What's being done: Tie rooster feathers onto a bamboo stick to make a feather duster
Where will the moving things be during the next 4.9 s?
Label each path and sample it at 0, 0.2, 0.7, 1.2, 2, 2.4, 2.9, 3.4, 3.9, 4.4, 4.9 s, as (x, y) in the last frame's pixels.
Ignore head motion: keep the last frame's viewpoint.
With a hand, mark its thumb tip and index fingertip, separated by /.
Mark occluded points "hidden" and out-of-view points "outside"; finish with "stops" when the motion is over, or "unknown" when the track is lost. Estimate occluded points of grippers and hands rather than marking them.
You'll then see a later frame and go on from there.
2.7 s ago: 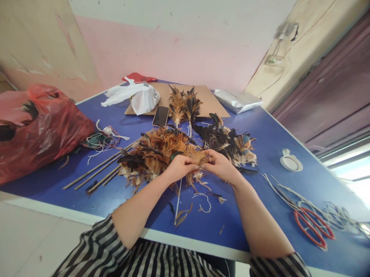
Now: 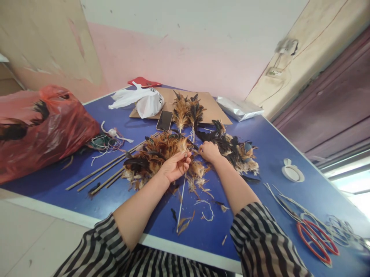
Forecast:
small bunch of brown feathers: (184, 146) (183, 145) (188, 149) (191, 151) (186, 148) (186, 148) (186, 147) (187, 148) (192, 154) (186, 148) (192, 153)
fluffy tan feather: hidden (202, 147) (217, 158) (206, 165) (209, 163) (216, 161) (201, 169) hidden hidden hidden hidden
left hand: (186, 153)/(187, 152) (186, 153)/(187, 152) (191, 158)/(193, 156) (193, 161)/(197, 159) (187, 155)/(190, 153) (188, 155)/(191, 153) (188, 155)/(190, 153) (189, 157)/(192, 155) (196, 164)/(199, 163) (187, 155)/(189, 154) (194, 162)/(197, 161)
right hand: (200, 151)/(198, 153) (205, 150)/(204, 152) (216, 164)/(214, 163) (214, 166)/(211, 163) (215, 165)/(214, 166) (218, 166)/(217, 163) (208, 172)/(205, 171) (210, 170)/(209, 171) (206, 175)/(205, 173) (215, 171)/(212, 165) (209, 163)/(207, 163)

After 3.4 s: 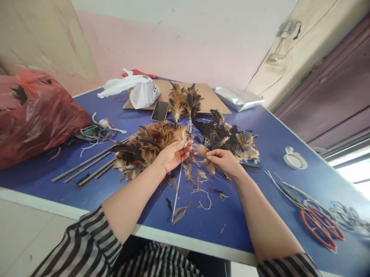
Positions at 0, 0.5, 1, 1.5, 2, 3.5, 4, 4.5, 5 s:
small bunch of brown feathers: (182, 135) (188, 140) (181, 135) (187, 138) (183, 135) (197, 145) (200, 148) (193, 142) (189, 140)
small brown feather: (201, 152) (197, 154) (196, 145) (202, 151) (199, 146) hidden hidden hidden hidden
left hand: (185, 144)/(187, 142) (192, 151)/(195, 149) (182, 142)/(184, 140) (189, 148)/(193, 147) (185, 144)/(187, 143) (201, 155)/(200, 157) (203, 161)/(203, 159) (196, 153)/(197, 153) (193, 150)/(194, 149)
right hand: (207, 158)/(206, 159) (202, 162)/(202, 161) (213, 159)/(209, 153) (205, 148)/(203, 149) (206, 160)/(206, 151) (207, 149)/(210, 158) (206, 150)/(207, 158) (228, 140)/(227, 143) (197, 157)/(196, 156)

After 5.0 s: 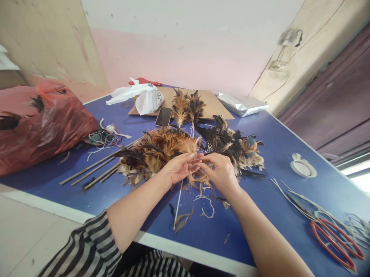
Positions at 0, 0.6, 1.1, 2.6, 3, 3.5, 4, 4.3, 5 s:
small bunch of brown feathers: (191, 146) (194, 150) (196, 149) (195, 148) (194, 147) (184, 136) (184, 138) (184, 139) (180, 136)
left hand: (196, 156)/(197, 155) (199, 160)/(200, 160) (201, 160)/(204, 161) (201, 158)/(201, 160) (198, 157)/(200, 158) (187, 146)/(187, 146) (186, 146)/(187, 145) (187, 147)/(189, 147) (183, 143)/(184, 142)
right hand: (200, 163)/(199, 162) (199, 165)/(198, 163) (199, 163)/(197, 168) (198, 160)/(196, 162) (197, 161)/(196, 166) (229, 161)/(228, 162) (207, 171)/(203, 171) (210, 165)/(209, 167) (227, 161)/(224, 160)

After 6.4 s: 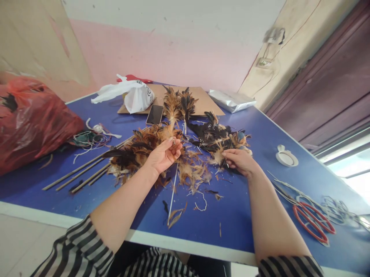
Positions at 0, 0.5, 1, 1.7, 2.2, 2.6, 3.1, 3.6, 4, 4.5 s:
small bunch of brown feathers: (169, 132) (172, 134) (176, 139) (191, 150) (184, 144) (181, 142) (181, 142) (185, 143) (181, 142) (187, 145)
left hand: (173, 140)/(174, 139) (175, 142)/(176, 140) (181, 147)/(182, 145) (193, 161)/(195, 161) (187, 154)/(192, 152) (183, 150)/(186, 147) (185, 151)/(188, 148) (189, 153)/(194, 153) (188, 150)/(190, 150) (192, 154)/(193, 156)
right hand: (221, 155)/(223, 155) (224, 152)/(225, 154) (222, 147)/(225, 150) (195, 154)/(195, 155) (188, 165)/(184, 158) (189, 163)/(191, 165) (192, 158)/(193, 157) (189, 157)/(192, 163) (196, 154)/(197, 157) (192, 156)/(191, 161)

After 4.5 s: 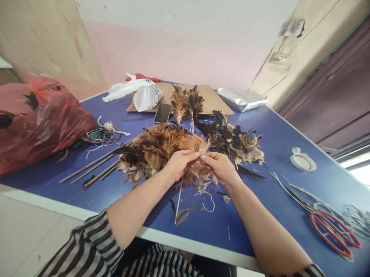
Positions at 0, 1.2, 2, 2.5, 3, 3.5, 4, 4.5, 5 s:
small bunch of brown feathers: (196, 145) (197, 145) (199, 146) (201, 146) (201, 146) (178, 129) (183, 132) (188, 137) (198, 148)
left hand: (201, 154)/(201, 156) (200, 154)/(199, 156) (201, 155)/(200, 156) (203, 156)/(203, 158) (203, 157)/(204, 160) (184, 138)/(185, 137) (188, 141)/(189, 142) (194, 148)/(196, 147) (201, 158)/(204, 157)
right hand: (201, 156)/(200, 160) (199, 157)/(205, 163) (203, 156)/(205, 159) (203, 155)/(203, 156) (208, 152)/(208, 153) (204, 168)/(203, 169) (221, 167)/(223, 171) (221, 166)/(224, 169) (205, 153)/(206, 156)

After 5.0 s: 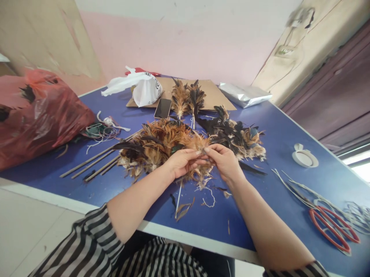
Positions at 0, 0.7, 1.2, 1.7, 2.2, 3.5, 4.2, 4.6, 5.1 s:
small bunch of brown feathers: (199, 144) (192, 133) (187, 132) (200, 146) (200, 143) (204, 143) (209, 147) (209, 140) (181, 126)
left hand: (202, 153)/(205, 153) (195, 143)/(195, 146) (191, 141)/(192, 142) (201, 156)/(206, 155) (199, 153)/(202, 151) (205, 154)/(206, 156) (204, 161)/(202, 167) (199, 149)/(199, 155) (188, 135)/(187, 138)
right hand: (206, 149)/(207, 152) (226, 142)/(227, 145) (214, 159)/(216, 162) (214, 145)/(213, 146) (214, 144)/(212, 143) (203, 153)/(205, 149) (202, 154)/(202, 151) (229, 138)/(231, 138) (210, 150)/(207, 148)

